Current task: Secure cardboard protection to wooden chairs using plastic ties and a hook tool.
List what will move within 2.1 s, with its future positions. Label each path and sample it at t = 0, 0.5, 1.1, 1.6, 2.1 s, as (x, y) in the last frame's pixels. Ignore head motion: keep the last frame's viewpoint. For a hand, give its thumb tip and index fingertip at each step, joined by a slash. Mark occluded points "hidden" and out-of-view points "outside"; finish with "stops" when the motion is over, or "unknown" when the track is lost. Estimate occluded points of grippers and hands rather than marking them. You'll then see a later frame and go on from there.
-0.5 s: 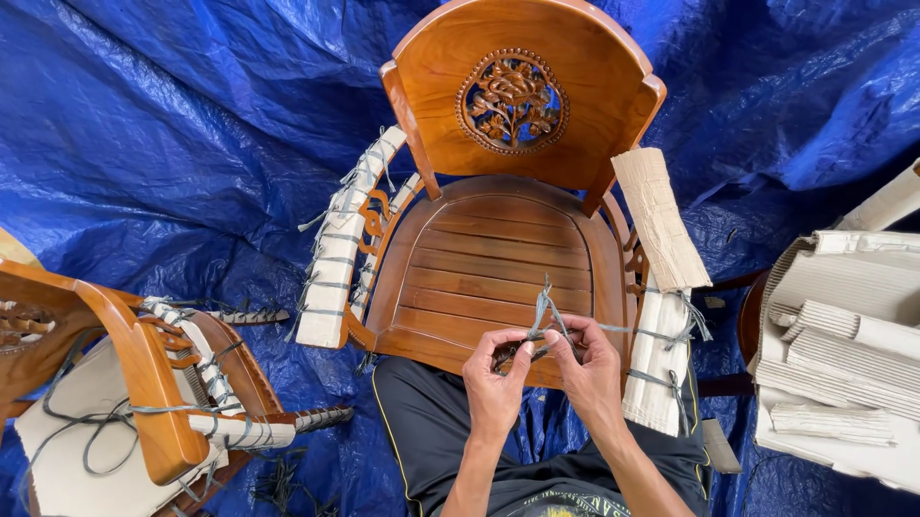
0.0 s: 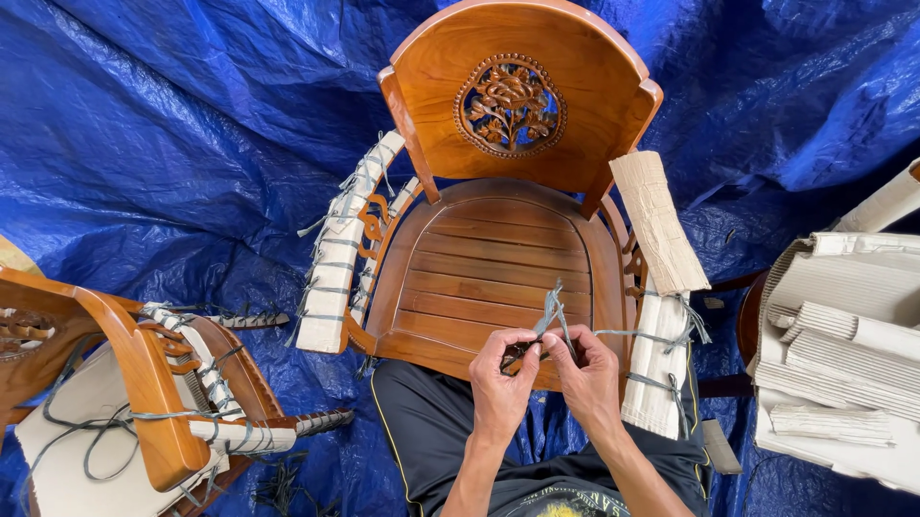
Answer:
bunch of grey plastic ties: (523, 349) (500, 348) (475, 346) (453, 328) (492, 318)
long grey plastic tie: hidden (601, 319) (688, 292) (725, 278) (566, 291)
left hand: (537, 346)/(531, 335) (514, 348)/(507, 337) (485, 344)/(479, 332) (461, 326)/(451, 315) (505, 322)/(491, 305)
right hand: (550, 337)/(547, 339) (602, 310)/(600, 318) (703, 285)/(691, 299) (704, 274)/(694, 274) (562, 322)/(555, 320)

